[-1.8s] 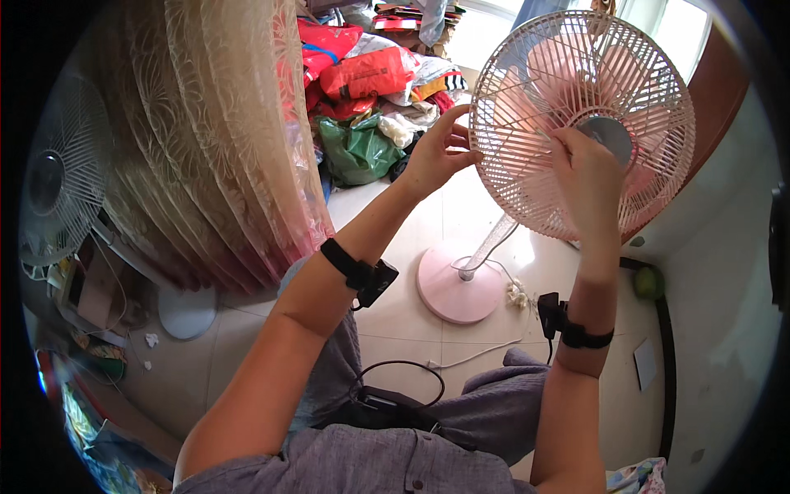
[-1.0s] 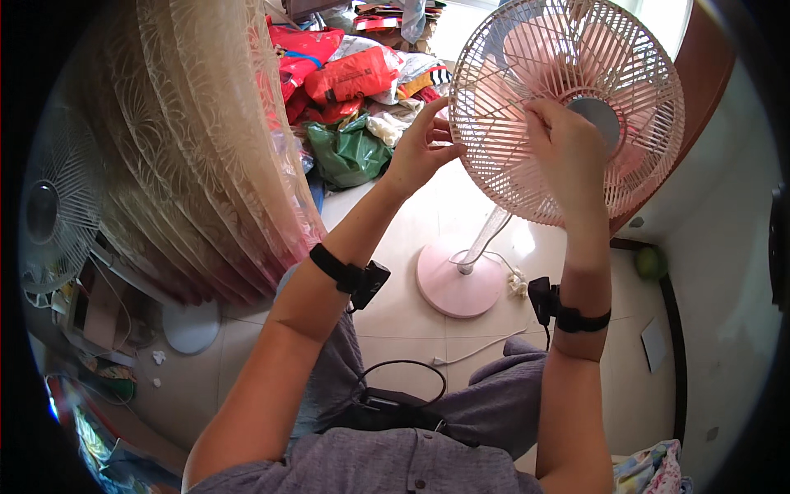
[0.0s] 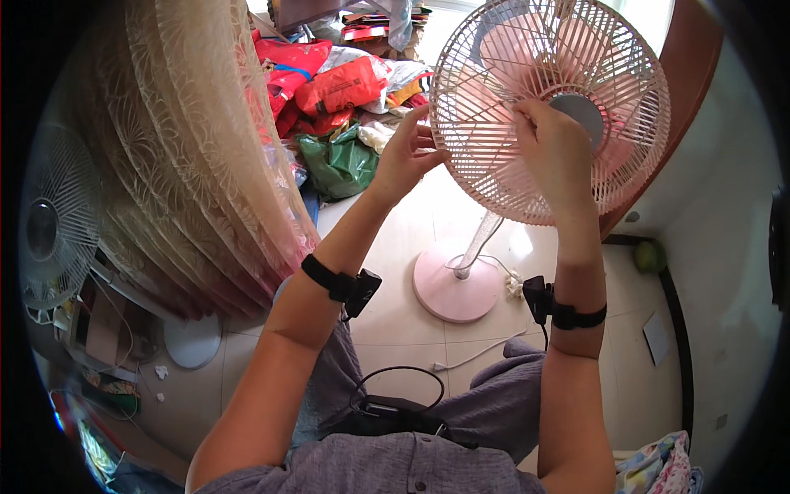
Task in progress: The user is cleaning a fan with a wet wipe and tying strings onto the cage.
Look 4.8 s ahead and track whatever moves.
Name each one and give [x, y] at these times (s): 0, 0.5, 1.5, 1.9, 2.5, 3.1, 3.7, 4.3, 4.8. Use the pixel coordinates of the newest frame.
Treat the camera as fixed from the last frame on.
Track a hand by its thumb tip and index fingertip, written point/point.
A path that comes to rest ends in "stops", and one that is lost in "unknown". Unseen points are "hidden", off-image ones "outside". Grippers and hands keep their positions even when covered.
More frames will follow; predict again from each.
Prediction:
thin white string: [505, 103] [513, 105] [505, 94] [506, 80] [517, 75] [523, 70] [528, 89] [518, 84] [519, 63]
right hand: [522, 115]/[521, 112] [531, 118]/[529, 118] [523, 101]/[523, 101] [520, 89]/[521, 85] [529, 82]/[527, 80] [539, 81]/[535, 78] [541, 92]/[545, 85] [534, 89]/[537, 92] [538, 52]/[535, 59]

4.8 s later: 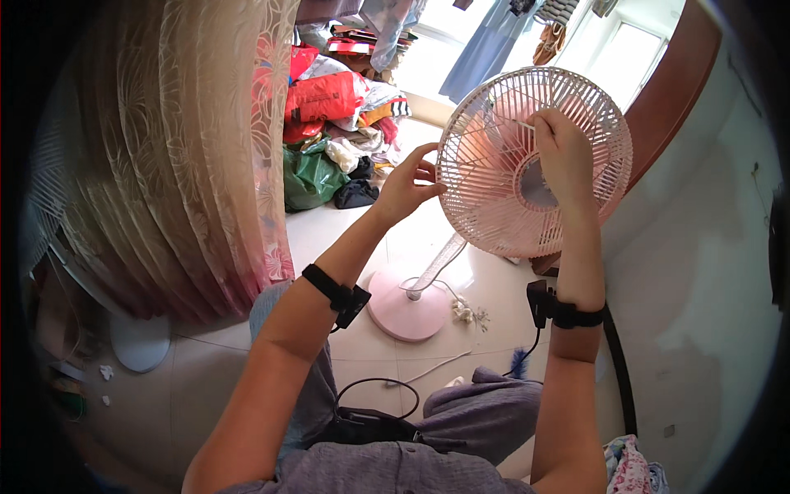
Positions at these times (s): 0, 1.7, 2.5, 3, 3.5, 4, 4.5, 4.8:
thin white string: [521, 122] [507, 107] [513, 101] [509, 110] [516, 106] [516, 95] [513, 95] [510, 113]
right hand: [540, 118]/[533, 121] [525, 114]/[522, 108] [523, 100]/[525, 97] [520, 107]/[524, 106] [528, 102]/[529, 101] [525, 99]/[529, 97] [522, 96]/[525, 93] [522, 110]/[525, 108]

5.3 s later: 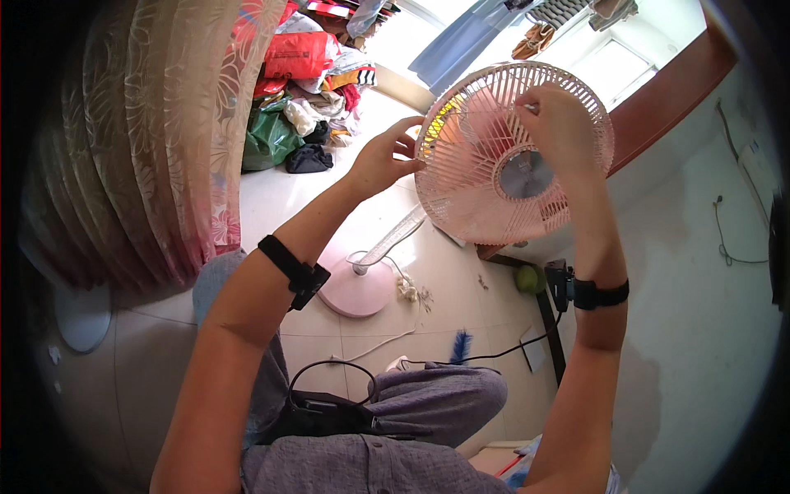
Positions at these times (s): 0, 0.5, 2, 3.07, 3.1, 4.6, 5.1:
thin white string: [509, 105] [509, 108] [504, 86] [538, 99] [540, 102] [485, 122] [492, 123]
right hand: [525, 105]/[527, 103] [525, 107]/[526, 106] [511, 95]/[512, 88] [543, 107]/[547, 102] [547, 112]/[550, 106] [503, 127]/[503, 122] [504, 136]/[505, 129]

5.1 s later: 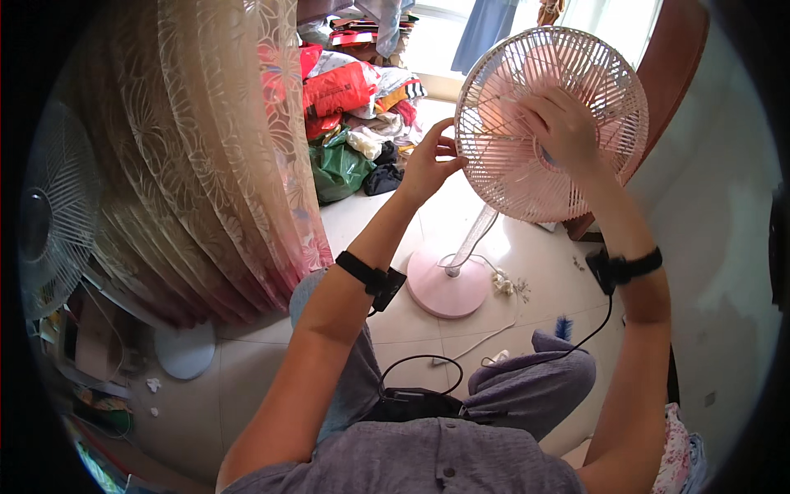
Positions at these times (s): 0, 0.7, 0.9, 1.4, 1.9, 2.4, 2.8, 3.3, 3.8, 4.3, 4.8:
thin white string: [509, 103] [529, 137] [527, 135] [524, 136] [511, 124] [527, 161] [540, 163] [578, 189] [530, 191] [514, 189] [517, 188]
left hand: [468, 162]/[455, 121] [468, 161]/[456, 119] [467, 161]/[455, 120] [468, 162]/[458, 120] [470, 161]/[459, 120] [467, 159]/[452, 121] [458, 158]/[452, 137] [448, 155]/[452, 153] [466, 173]/[464, 166] [475, 177]/[470, 168] [472, 177]/[468, 171]
right hand: [525, 111]/[522, 104] [555, 153]/[555, 145] [555, 148]/[553, 140] [550, 142]/[548, 136] [529, 125]/[529, 120] [551, 163]/[549, 158] [557, 179]/[556, 169] [589, 205]/[590, 199] [532, 214]/[537, 213] [516, 204]/[521, 206] [520, 200]/[520, 197]

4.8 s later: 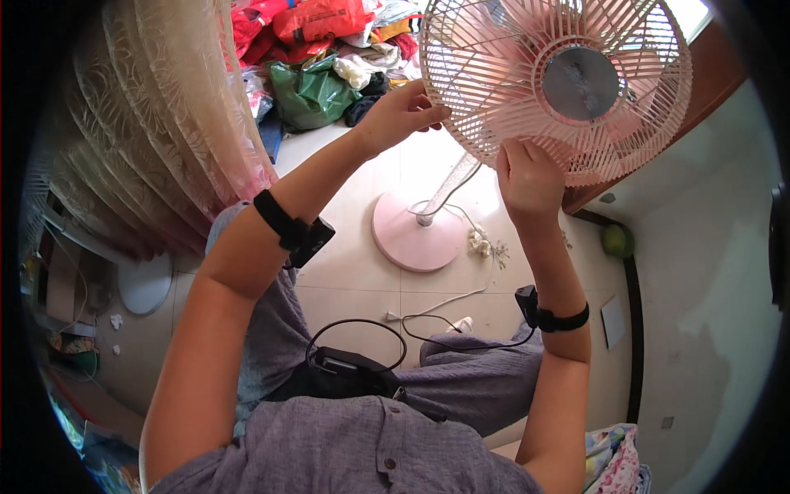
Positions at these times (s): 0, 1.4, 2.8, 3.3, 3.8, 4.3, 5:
thin white string: [506, 133] [539, 133] [523, 146] [533, 140] [521, 140] [513, 142] [534, 139]
right hand: [507, 150]/[509, 146] [517, 150]/[520, 146] [532, 158]/[533, 152] [538, 150]/[542, 144] [531, 151]/[533, 144] [516, 150]/[519, 147] [538, 145]/[540, 142]

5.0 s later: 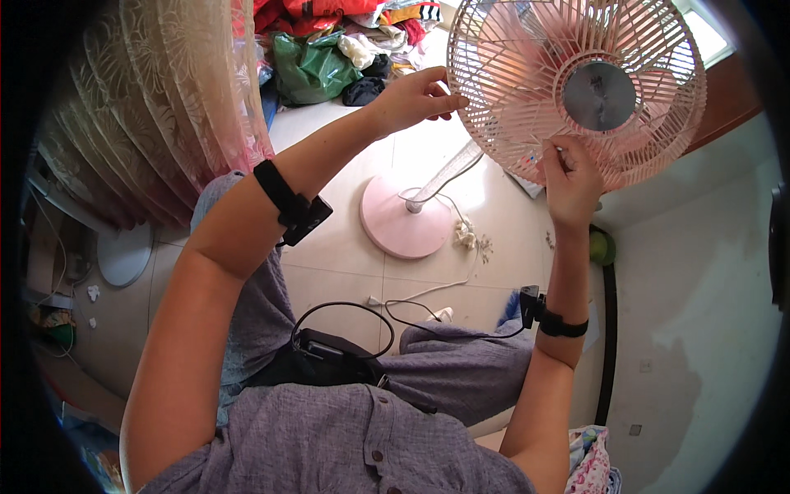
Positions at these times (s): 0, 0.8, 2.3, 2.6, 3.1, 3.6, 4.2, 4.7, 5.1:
thin white string: [543, 141] [541, 141] [524, 135] [517, 136] [515, 141] [509, 139] [505, 148] [556, 169] [554, 168]
left hand: [466, 102]/[462, 91] [466, 102]/[462, 91] [469, 103]/[462, 95] [472, 102]/[464, 96] [470, 103]/[462, 95] [467, 103]/[464, 92] [460, 106]/[460, 92] [455, 100]/[453, 91] [444, 96]/[443, 88]
right hand: [546, 147]/[548, 144] [552, 146]/[556, 142] [529, 149]/[531, 140] [524, 150]/[524, 142] [521, 153]/[519, 146] [513, 154]/[511, 145] [502, 168]/[502, 160] [556, 188]/[561, 184] [557, 186]/[562, 181]

